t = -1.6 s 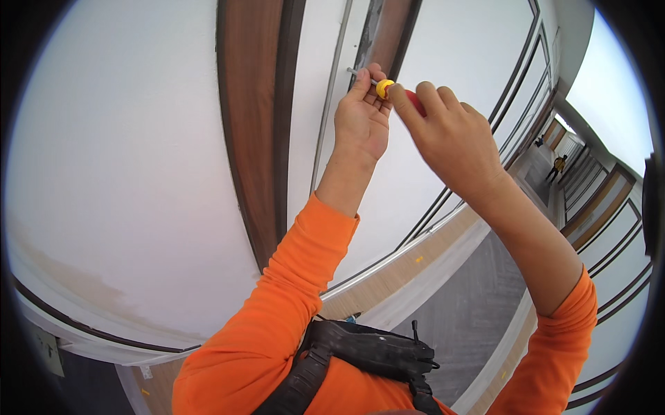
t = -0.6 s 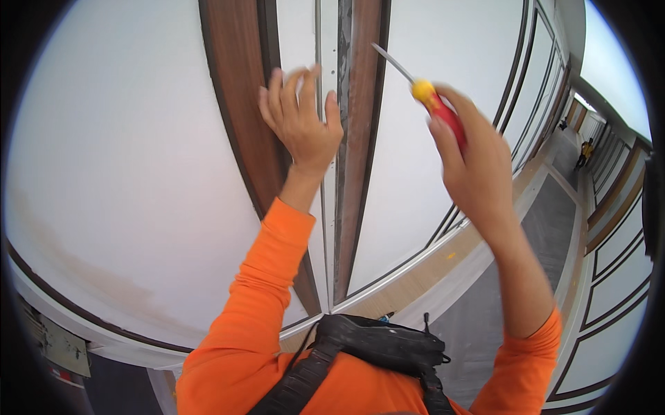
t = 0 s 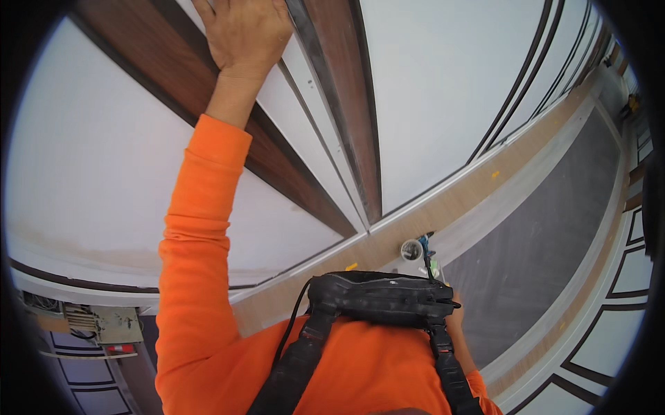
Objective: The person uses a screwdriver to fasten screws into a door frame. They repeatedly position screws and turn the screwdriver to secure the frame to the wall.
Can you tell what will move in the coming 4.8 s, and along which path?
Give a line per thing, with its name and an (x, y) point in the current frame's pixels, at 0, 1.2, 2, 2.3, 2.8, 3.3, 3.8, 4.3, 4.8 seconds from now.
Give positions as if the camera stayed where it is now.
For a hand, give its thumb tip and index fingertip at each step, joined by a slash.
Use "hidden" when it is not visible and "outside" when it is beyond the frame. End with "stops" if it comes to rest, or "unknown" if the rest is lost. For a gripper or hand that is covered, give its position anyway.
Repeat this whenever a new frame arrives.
red and yellow screwdriver: hidden (432, 387) (421, 375) (417, 374) (448, 365) (502, 343) outside outside outside
right hand: (440, 302)/(449, 295) (425, 391)/(431, 394) (409, 381)/(415, 384) (407, 382)/(417, 384) (415, 363)/(423, 365) (487, 363)/(500, 358) outside outside outside

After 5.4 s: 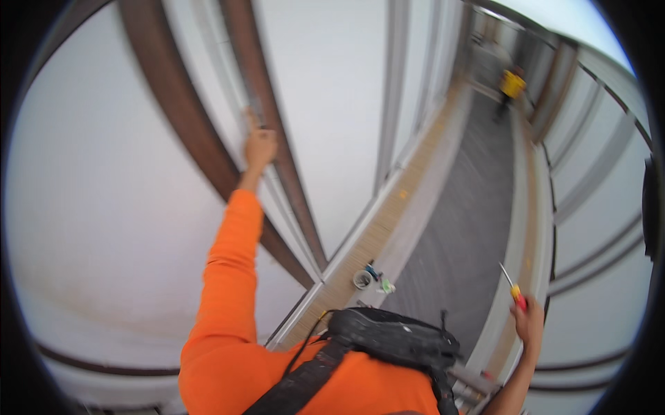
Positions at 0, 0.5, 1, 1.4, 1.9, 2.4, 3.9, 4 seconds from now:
red and yellow screwdriver: (515, 292) (497, 313) (494, 315) (501, 317) (505, 315) (507, 313) stops
left hand: (270, 133)/(246, 109) (321, 241)/(320, 232) (324, 294)/(323, 295) (319, 256)/(301, 240) (298, 192)/(280, 184) (291, 181)/(276, 173) (297, 187)/(277, 184) (297, 187)/(277, 185)
right hand: (514, 309)/(521, 304) (499, 327)/(505, 325) (495, 330)/(502, 329) (504, 331)/(508, 329) (507, 328)/(510, 326) (509, 326)/(512, 325) stops

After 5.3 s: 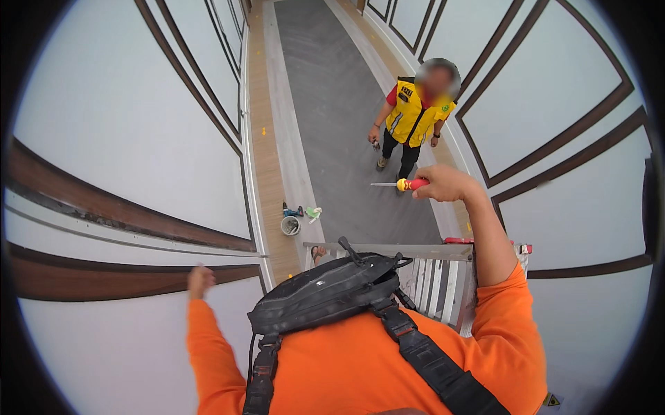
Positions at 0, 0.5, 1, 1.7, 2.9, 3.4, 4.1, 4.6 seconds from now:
red and yellow screwdriver: (403, 185) (376, 141) (334, 95) (361, 80) (366, 93) (386, 94) (374, 95) (391, 94)
left hand: (202, 263)/(208, 270) (243, 281)/(247, 282) (245, 291)/(244, 291) (113, 221)/(111, 207) (241, 304)/(243, 301) (255, 292)/(257, 289) stops
right hand: (412, 197)/(418, 189) (394, 149)/(400, 143) (353, 99)/(358, 97) (383, 82)/(382, 80) (384, 99)/(389, 97) (392, 101)/(394, 100) (392, 99)/(396, 98) (396, 101)/(401, 99)

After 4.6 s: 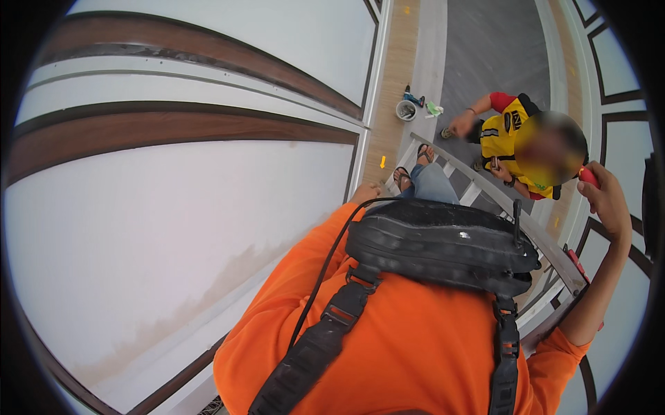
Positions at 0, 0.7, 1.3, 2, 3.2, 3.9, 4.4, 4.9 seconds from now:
red and yellow screwdriver: (584, 173) (578, 173) (587, 174) (585, 175) (584, 181) (580, 182) (578, 181) (582, 190)
left hand: (378, 190)/(379, 189) (387, 191)/(387, 189) (397, 189)/(397, 184) (299, 97)/(277, 91) (294, 64)/(270, 79) (388, 186)/(385, 186) (396, 179)/(394, 179) (393, 186)/(390, 187)
right hand: (583, 186)/(586, 182) (585, 194)/(587, 191) (592, 193)/(595, 191) (591, 195)/(593, 192) (588, 202)/(591, 197) (585, 198)/(584, 191) (583, 196)/(582, 190) (588, 211)/(588, 202)

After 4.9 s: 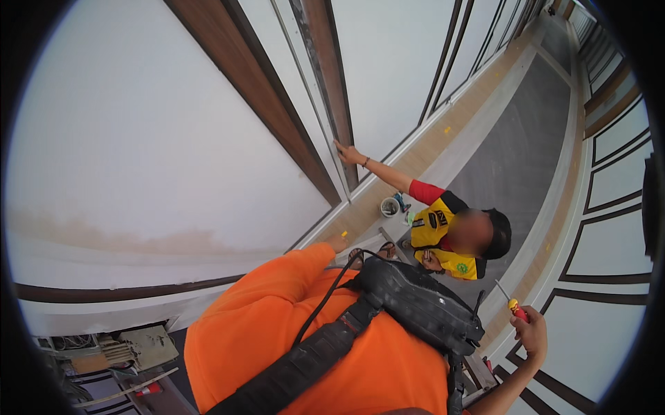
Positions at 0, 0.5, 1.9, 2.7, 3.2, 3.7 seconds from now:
red and yellow screwdriver: (514, 305) (513, 307) (503, 308) (503, 307) (498, 306) hidden
left hand: (344, 247)/(341, 247) (343, 249)/(342, 247) (319, 105)/(297, 94) (322, 104)/(295, 100) (321, 107)/(303, 99) outside
right hand: (515, 322)/(516, 316) (514, 322)/(515, 317) (504, 320)/(507, 312) (503, 323)/(508, 315) (498, 324)/(502, 317) (504, 305)/(508, 299)

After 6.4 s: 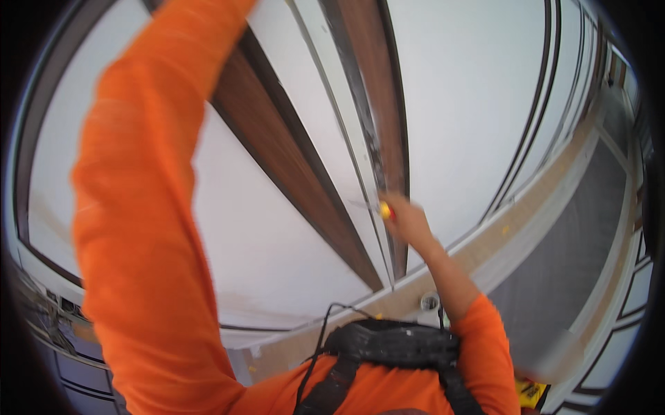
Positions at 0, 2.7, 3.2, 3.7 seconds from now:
red and yellow screwdriver: (386, 211) hidden hidden (471, 391)
right hand: (388, 219)/(383, 198) outside outside (453, 403)/(466, 395)

